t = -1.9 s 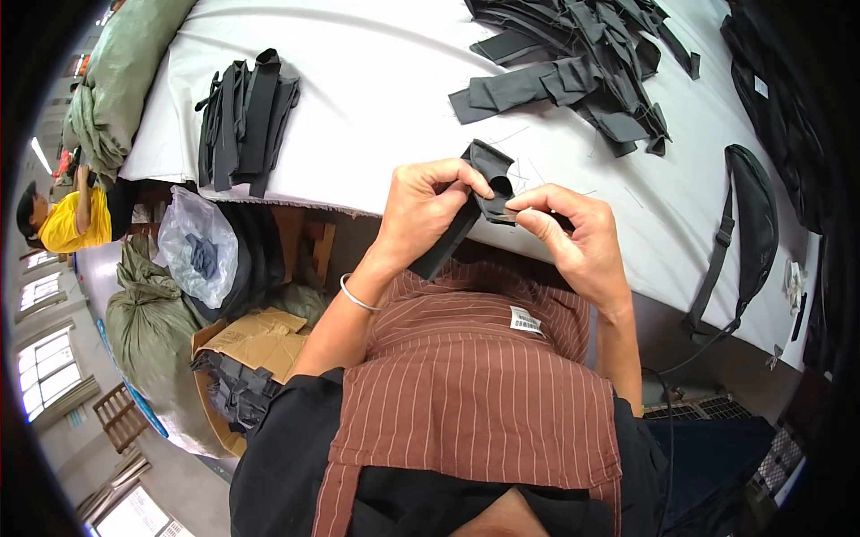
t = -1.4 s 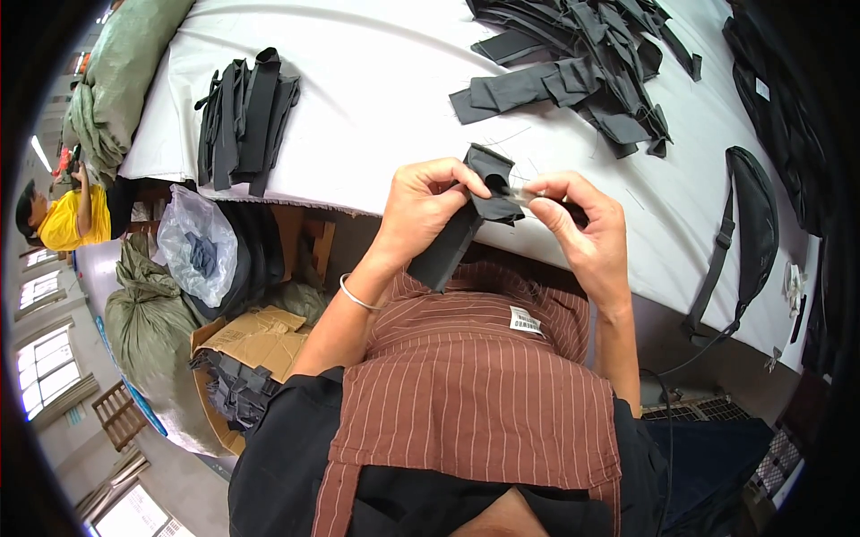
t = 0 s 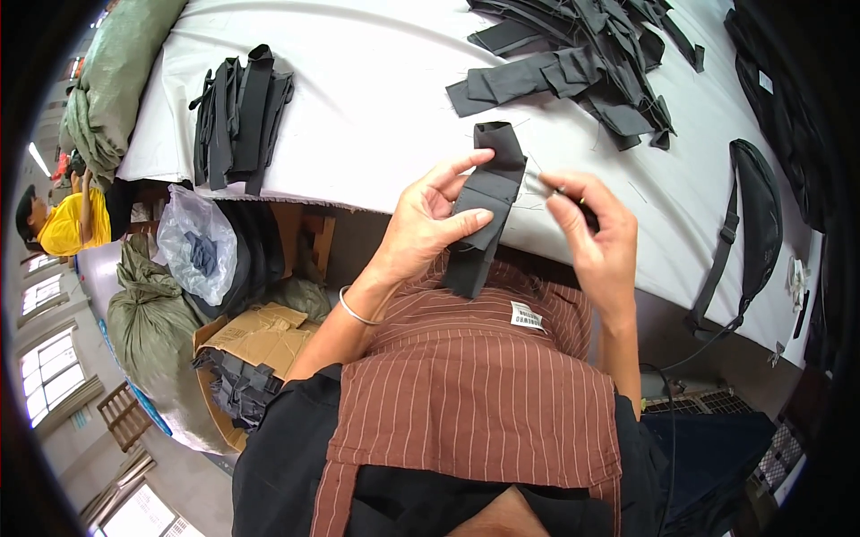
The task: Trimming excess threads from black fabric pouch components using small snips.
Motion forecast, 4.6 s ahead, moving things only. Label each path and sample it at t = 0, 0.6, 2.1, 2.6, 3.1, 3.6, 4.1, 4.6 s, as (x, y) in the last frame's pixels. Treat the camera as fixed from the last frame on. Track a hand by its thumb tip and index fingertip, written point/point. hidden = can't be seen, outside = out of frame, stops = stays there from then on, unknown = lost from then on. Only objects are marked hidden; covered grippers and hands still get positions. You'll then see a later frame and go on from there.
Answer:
small thread snips with green ribbon: (562, 195) (517, 206) (538, 202) (550, 194) (622, 129) (552, 209) (573, 189) (565, 185)
black fabric strap piece: (486, 204) (489, 203) (477, 198) (480, 200) (517, 183) (498, 199) (485, 202) (485, 201)
left hand: (492, 217)/(487, 156) (496, 225)/(498, 162) (475, 206)/(482, 157) (483, 210)/(491, 161) (501, 222)/(485, 129) (481, 147)/(489, 181) (476, 149)/(476, 190) (476, 150)/(473, 191)
right hand: (554, 192)/(555, 173) (508, 203)/(516, 198) (528, 202)/(533, 198) (520, 195)/(534, 174) (572, 115)/(570, 126) (532, 201)/(516, 172) (540, 200)/(553, 167) (545, 188)/(557, 166)

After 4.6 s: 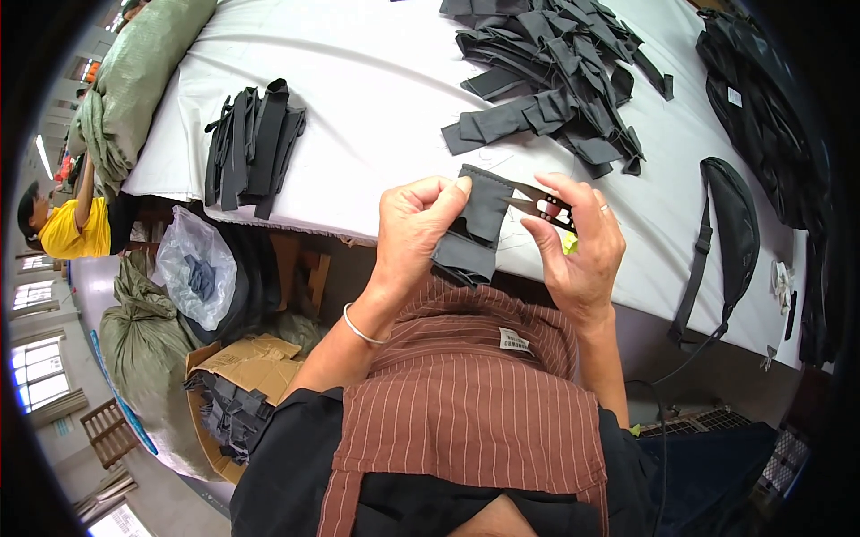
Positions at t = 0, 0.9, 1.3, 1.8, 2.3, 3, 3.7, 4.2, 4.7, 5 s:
small thread snips with green ribbon: (543, 205) (519, 237) (511, 235) (494, 234) (508, 249) (518, 224) (525, 201) (502, 208) (533, 186) (561, 167)
black fabric strap piece: (476, 224) (460, 189) (464, 190) (466, 191) (464, 197) (460, 179) (475, 187) (486, 186) (498, 192) (495, 200)
left hand: (468, 180)/(466, 215) (463, 221)/(452, 210) (464, 223)/(455, 213) (469, 225)/(458, 217) (461, 223)/(444, 183) (453, 200)/(466, 188) (463, 209)/(472, 192) (472, 225)/(482, 207) (479, 238)/(487, 222) (468, 246)/(482, 224)
right hand: (526, 209)/(536, 189) (506, 242)/(513, 226) (496, 240)/(505, 227) (485, 240)/(495, 229) (492, 247)/(488, 236) (490, 230)/(495, 211) (512, 201)/(520, 193) (493, 208)/(501, 198) (499, 188)/(529, 151) (532, 158)/(536, 154)

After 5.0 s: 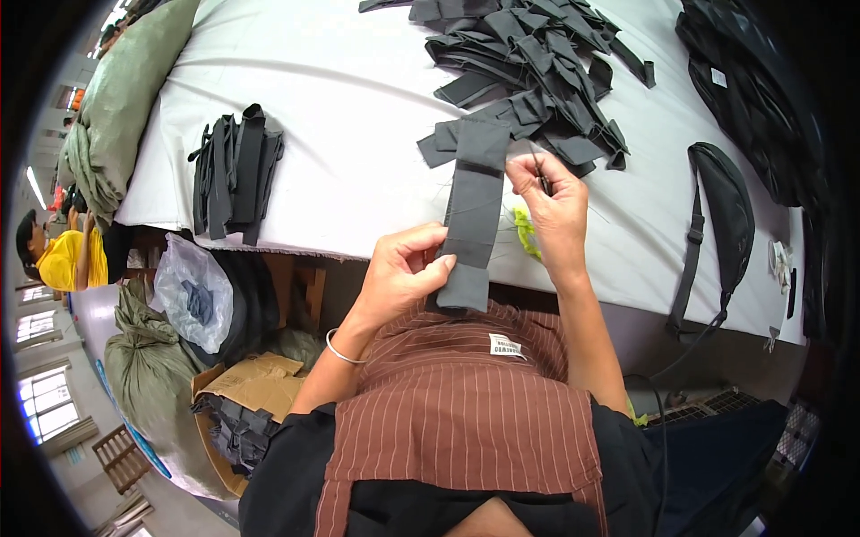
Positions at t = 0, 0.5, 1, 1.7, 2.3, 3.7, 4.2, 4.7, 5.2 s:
small thread snips with green ribbon: (540, 172) (545, 163) (573, 160) (563, 170) (496, 199) (500, 256) (504, 259) (496, 254) (492, 233)
black fabric strap piece: (474, 212) (473, 223) (472, 240) (483, 237) (465, 184) (447, 229) stops
left hand: (450, 260)/(464, 237) (442, 274)/(457, 253) (435, 288)/(454, 270) (436, 292)/(451, 265) (435, 256)/(458, 217) (457, 234)/(445, 202) (454, 235)/(443, 203) (452, 237)/(444, 203) (450, 241)/(444, 206)
right hand: (509, 165)/(513, 160) (525, 151)/(518, 165) (549, 158)/(542, 172) (535, 155)/(537, 163) (467, 195)/(491, 156) (493, 261)/(501, 251) (502, 263)/(509, 255) (496, 257)/(486, 243) (485, 238)/(483, 214)

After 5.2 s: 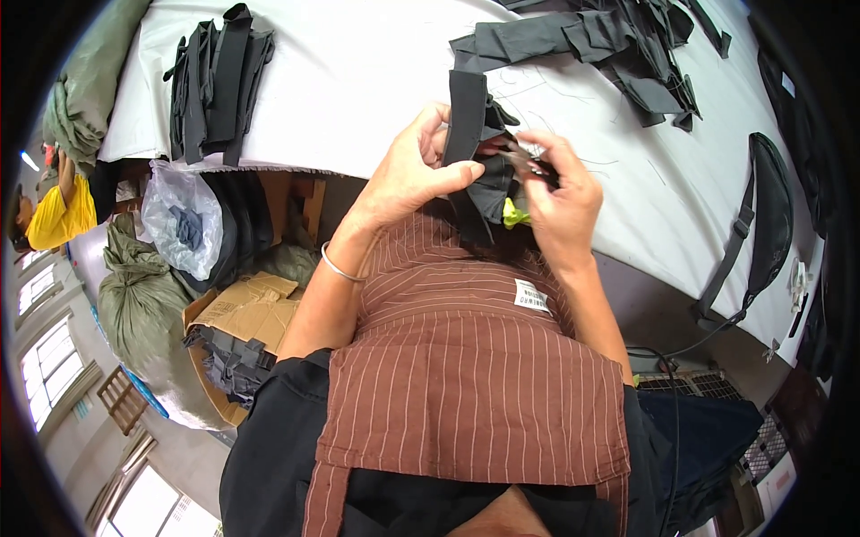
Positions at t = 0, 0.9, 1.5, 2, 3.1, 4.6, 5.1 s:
small thread snips with green ribbon: (532, 165) (532, 197) (518, 200) (518, 191) (495, 172) (492, 187) (488, 187)
left hand: (481, 169)/(475, 124) (484, 175)/(477, 126) (484, 177)/(475, 131) (484, 174)/(476, 130) (473, 169)/(470, 122) (473, 165)/(456, 120) (473, 168)/(457, 122)
right hand: (523, 169)/(524, 141) (533, 204)/(536, 191) (521, 207)/(526, 195) (520, 190)/(513, 183) (509, 175)/(498, 159) (495, 195)/(506, 190) (488, 188)/(496, 184)

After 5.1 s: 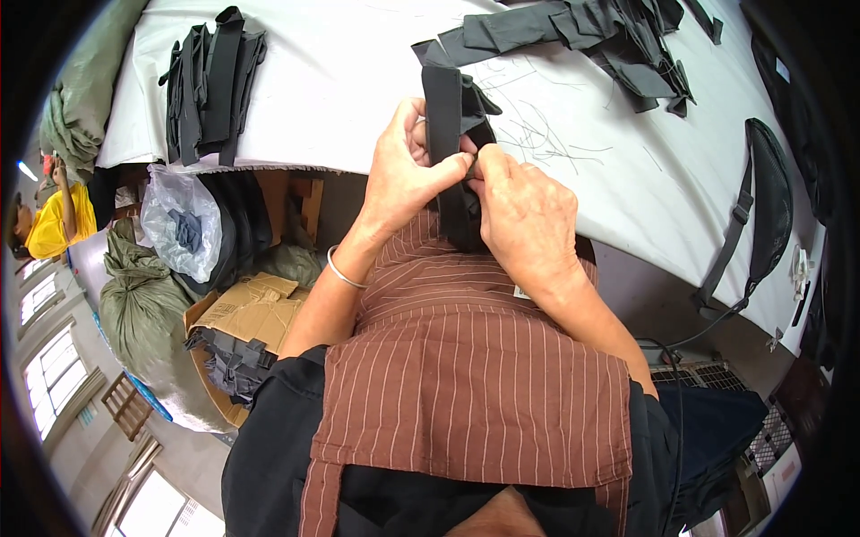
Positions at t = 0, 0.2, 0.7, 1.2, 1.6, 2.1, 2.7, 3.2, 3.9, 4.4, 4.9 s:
small thread snips with green ribbon: (481, 176) (492, 178) (542, 170) (627, 130) (651, 92) (679, 77) (644, 88) (573, 91) (544, 99) (551, 110) (516, 138)
black fabric strap piece: (453, 150) (447, 143) (256, 71) (223, 80) stops
black fabric strap piece: (501, 31) (501, 31) (501, 31) (501, 31) (501, 31) (528, 25) (512, 138) (479, 179) (484, 188) (499, 153) (462, 160)
left hand: (466, 157)/(449, 112) (455, 153)/(440, 104) (259, 88)/(252, 50) (306, 47)/(298, 17) (550, 311)/(567, 299) (522, 50)/outside (496, 138)/(527, 105) (466, 160)/(470, 93) (470, 173)/(471, 96) (472, 155)/(477, 98) (433, 101)/(476, 92)
right hand: (481, 177)/(490, 172) (487, 181)/(498, 170) (553, 177)/(549, 171) (616, 125)/(609, 118) (628, 95)/(652, 68) (647, 69)/(647, 46) (639, 89)/(644, 78) (569, 103)/(570, 78) (541, 101)/(540, 80) (516, 121)/(524, 80) (514, 141)/(518, 116)

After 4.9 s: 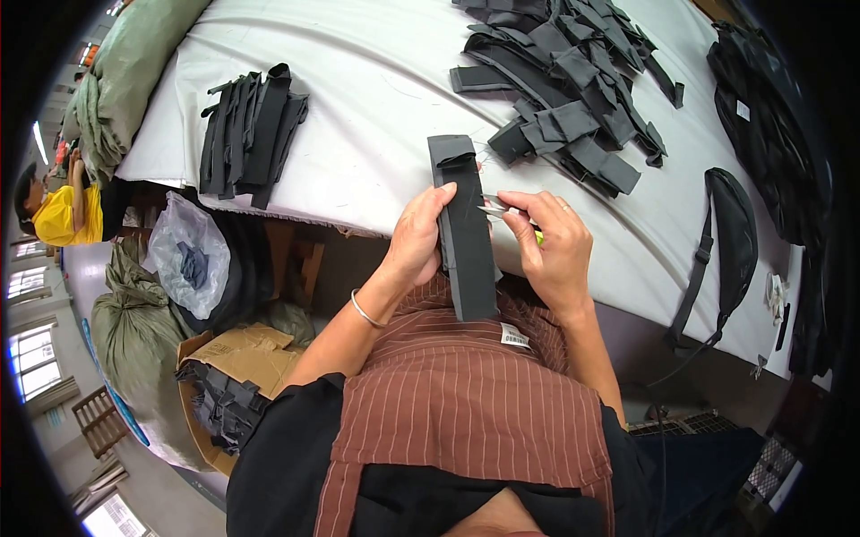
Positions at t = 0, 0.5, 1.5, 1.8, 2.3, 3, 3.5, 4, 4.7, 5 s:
small thread snips with green ribbon: (508, 211) (525, 198) (559, 178) (559, 172) (517, 220) (523, 185) (508, 216) (602, 172) (532, 202) (523, 209)
black fabric strap piece: (465, 228) (454, 220) (468, 244) (462, 164) (428, 135) (462, 146) (472, 160) (506, 218) (474, 196) (478, 194)
left hand: (447, 179)/(478, 174) (434, 163)/(471, 161) (463, 192)/(496, 211) (483, 194)/(493, 147) (448, 156)/(460, 132) (477, 182)/(490, 160) (480, 185)/(487, 175) (485, 263)/(480, 230) (471, 200)/(472, 189) (478, 200)/(475, 188)
right hand: (506, 214)/(510, 194) (529, 199)/(520, 196) (518, 170)/(526, 146) (531, 172)/(527, 170) (489, 213)/(491, 193) (508, 191)/(511, 171) (490, 221)/(497, 185) (551, 169)/(563, 194) (517, 212)/(524, 181) (511, 218)/(516, 195)

